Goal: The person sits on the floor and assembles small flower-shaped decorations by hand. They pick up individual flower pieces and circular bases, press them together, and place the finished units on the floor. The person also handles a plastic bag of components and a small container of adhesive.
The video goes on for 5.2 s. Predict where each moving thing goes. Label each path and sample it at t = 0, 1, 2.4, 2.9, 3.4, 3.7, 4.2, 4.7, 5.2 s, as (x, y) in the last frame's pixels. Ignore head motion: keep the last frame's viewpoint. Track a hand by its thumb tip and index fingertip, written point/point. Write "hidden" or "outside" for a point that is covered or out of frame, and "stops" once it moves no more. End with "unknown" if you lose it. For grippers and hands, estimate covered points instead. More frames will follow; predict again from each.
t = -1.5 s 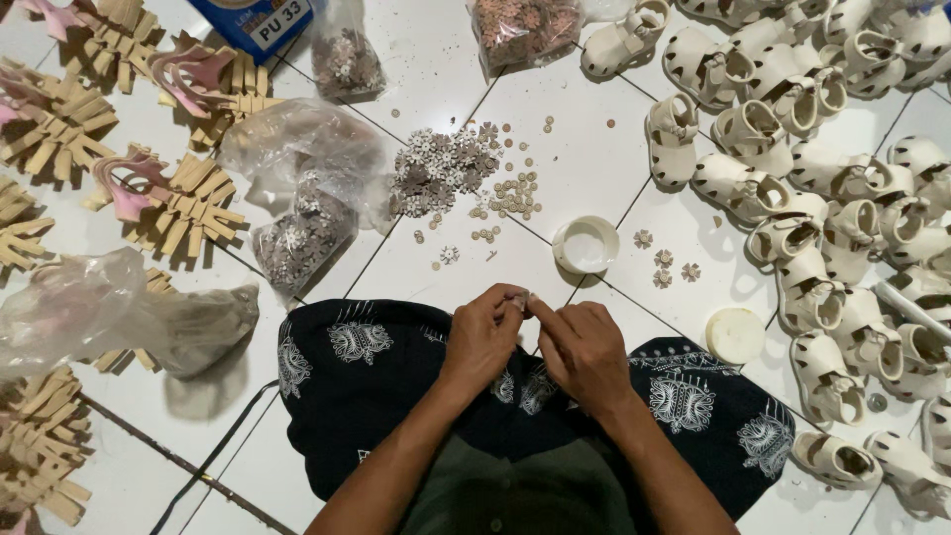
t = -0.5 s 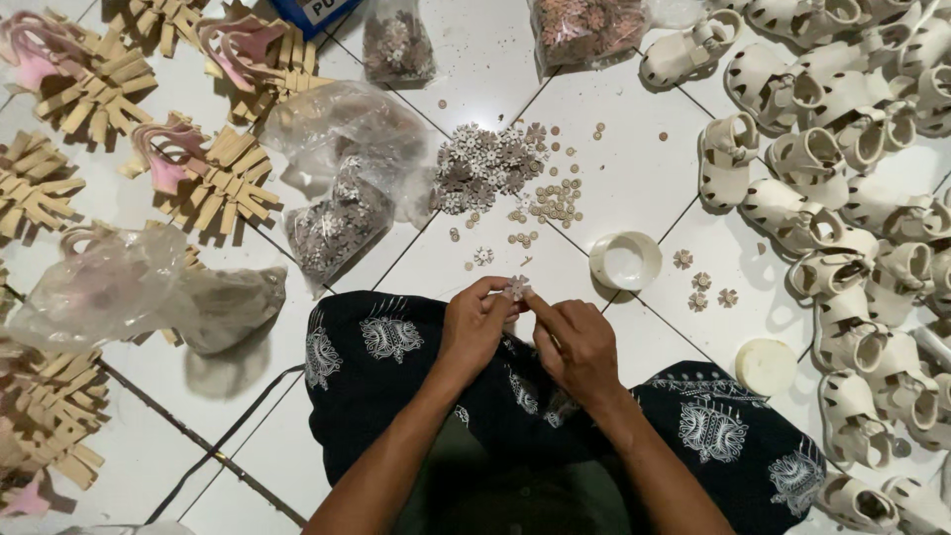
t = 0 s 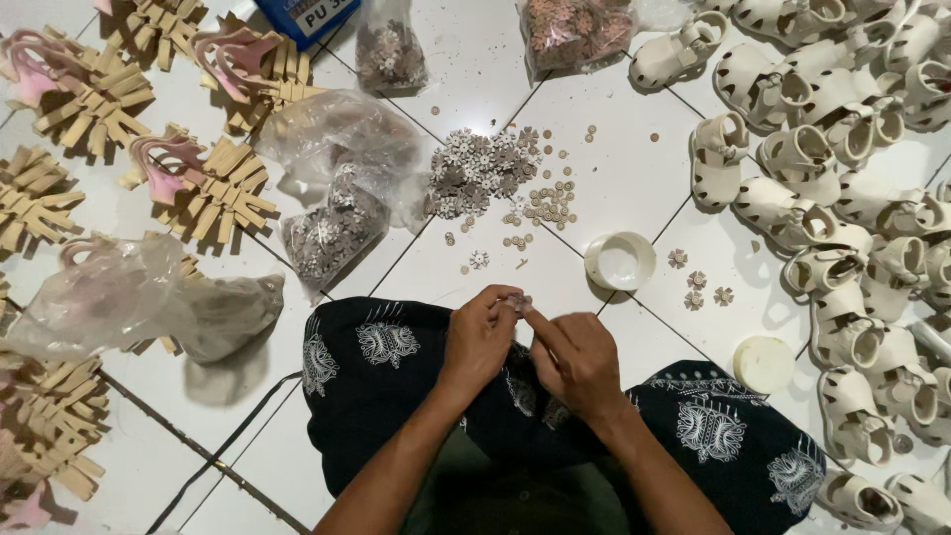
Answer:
small flower decoration: (519, 303) (492, 291) (588, 311) (585, 316) (592, 326) (592, 329) (602, 337) (608, 353) (608, 353)
tiny round beige base: hidden (510, 219) (632, 331) (626, 340) (602, 329) (600, 330) (602, 337) hidden hidden
left hand: (509, 304)/(518, 299) (483, 297)/(492, 290) (575, 314)/(585, 310) (575, 317)/(586, 313) (579, 325)/(591, 318) (581, 328)/(594, 324) (589, 337)/(603, 333) (605, 352)/(609, 348) (599, 349)/(609, 348)
right hand: (539, 337)/(529, 306) (510, 234)/(510, 205) (645, 341)/(666, 303) (631, 346)/(663, 301) (611, 336)/(648, 304) (609, 337)/(645, 307) (628, 334)/(648, 298) (624, 348)/(654, 309) (639, 344)/(649, 308)

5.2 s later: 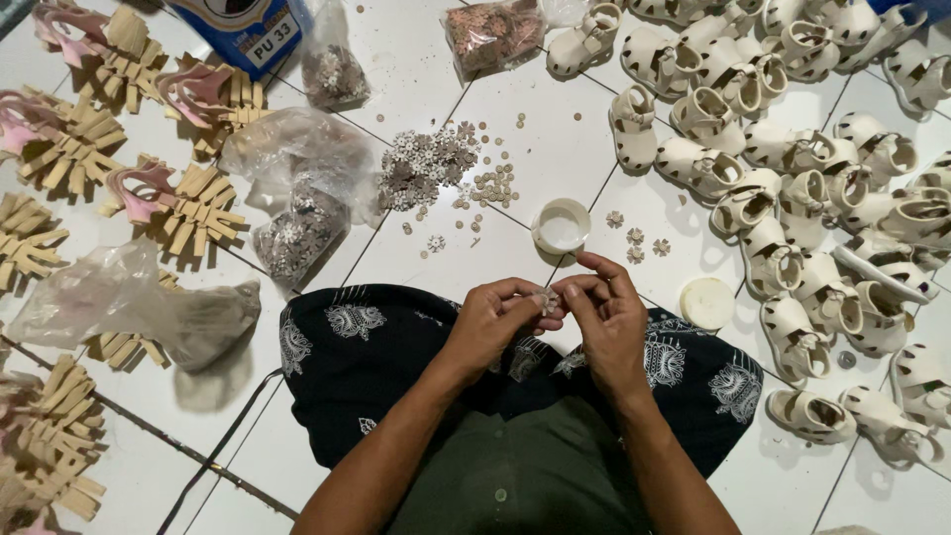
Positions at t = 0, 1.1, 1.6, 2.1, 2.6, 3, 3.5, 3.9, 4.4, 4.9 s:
small flower decoration: (548, 302) (537, 299) (548, 305) (547, 314) (551, 313) (550, 317) (621, 257) (616, 241) stops
left hand: (539, 298)/(551, 298) (518, 283)/(545, 295) (541, 303)/(548, 306) (542, 314)/(547, 319) (548, 313)/(550, 320) (548, 318)/(548, 324) (534, 318)/(531, 305) (511, 314)/(511, 307) (515, 315)/(513, 311) (520, 316)/(519, 312)
right hand: (573, 288)/(578, 257) (588, 282)/(595, 259) (565, 296)/(577, 263) (556, 309)/(570, 270) (561, 309)/(575, 271) (560, 314)/(575, 272) (626, 245)/(657, 216) (627, 226)/(647, 197) (621, 235)/(647, 208) (632, 239)/(651, 213)

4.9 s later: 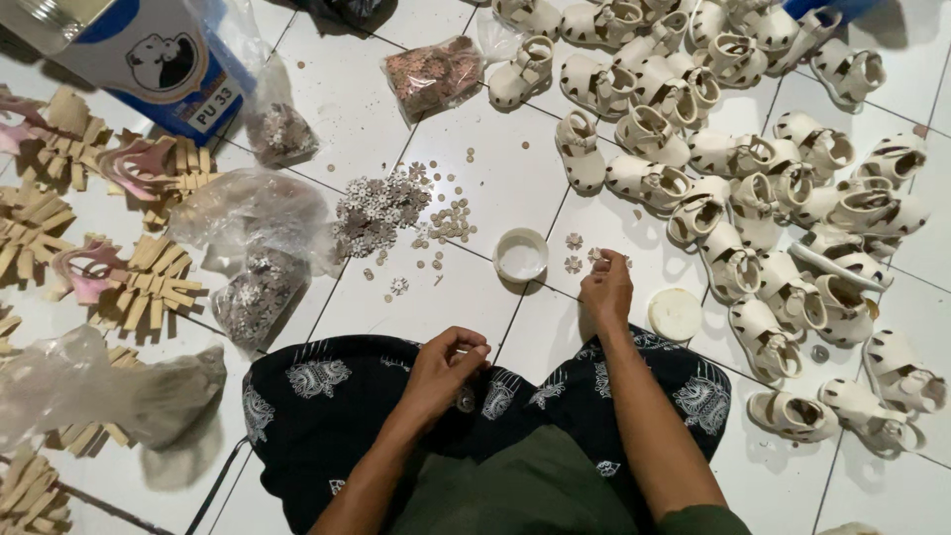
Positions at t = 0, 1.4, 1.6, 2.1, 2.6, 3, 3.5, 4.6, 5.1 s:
small flower decoration: hidden hidden hidden hidden hidden hidden hidden (421, 282) (385, 269)
small white adhesive jar: (520, 256) (506, 272) (504, 254) (509, 265) (505, 270) (503, 249) (493, 257) stops
pile of round beige bases: (449, 221) (437, 222) (442, 214) hidden hidden hidden (414, 261) stops
left hand: (484, 350)/(485, 345) (468, 274)/(468, 226) (461, 254)/(456, 221) (485, 196)/(485, 159) (479, 164)/(460, 126) (448, 258)/(452, 218) (354, 238)/(360, 253) (426, 274)/(422, 271) (405, 258)/(389, 245)
right hand: (589, 259)/(604, 231) (481, 287)/(514, 216) (482, 273)/(512, 200) (494, 288)/(528, 221) (488, 293)/(532, 235) (482, 267)/(526, 203) (491, 270)/(528, 209) (417, 277)/(441, 229) (437, 278)/(462, 229)

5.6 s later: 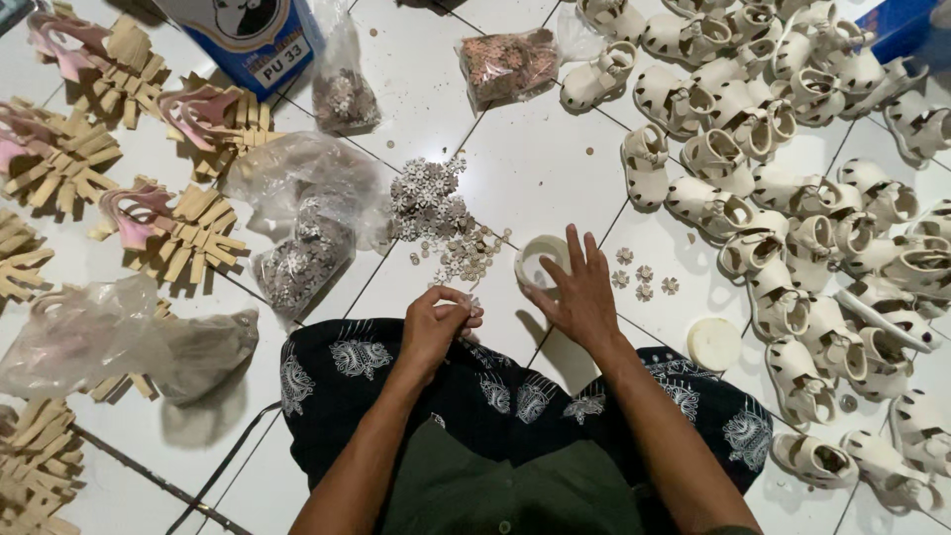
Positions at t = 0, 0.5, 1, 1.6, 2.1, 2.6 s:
small flower decoration: (473, 306) (469, 308) (471, 310) (498, 302) (514, 309) (519, 307)
left hand: (471, 299)/(472, 298) (462, 305)/(466, 304) (465, 307)/(471, 307) (485, 300)/(497, 304) (503, 307)/(515, 308) (509, 309)/(521, 312)
right hand: (515, 285)/(535, 250) (509, 287)/(531, 262) (532, 284)/(545, 268) (558, 329)/(553, 303) (537, 346)/(527, 310) (532, 344)/(524, 309)

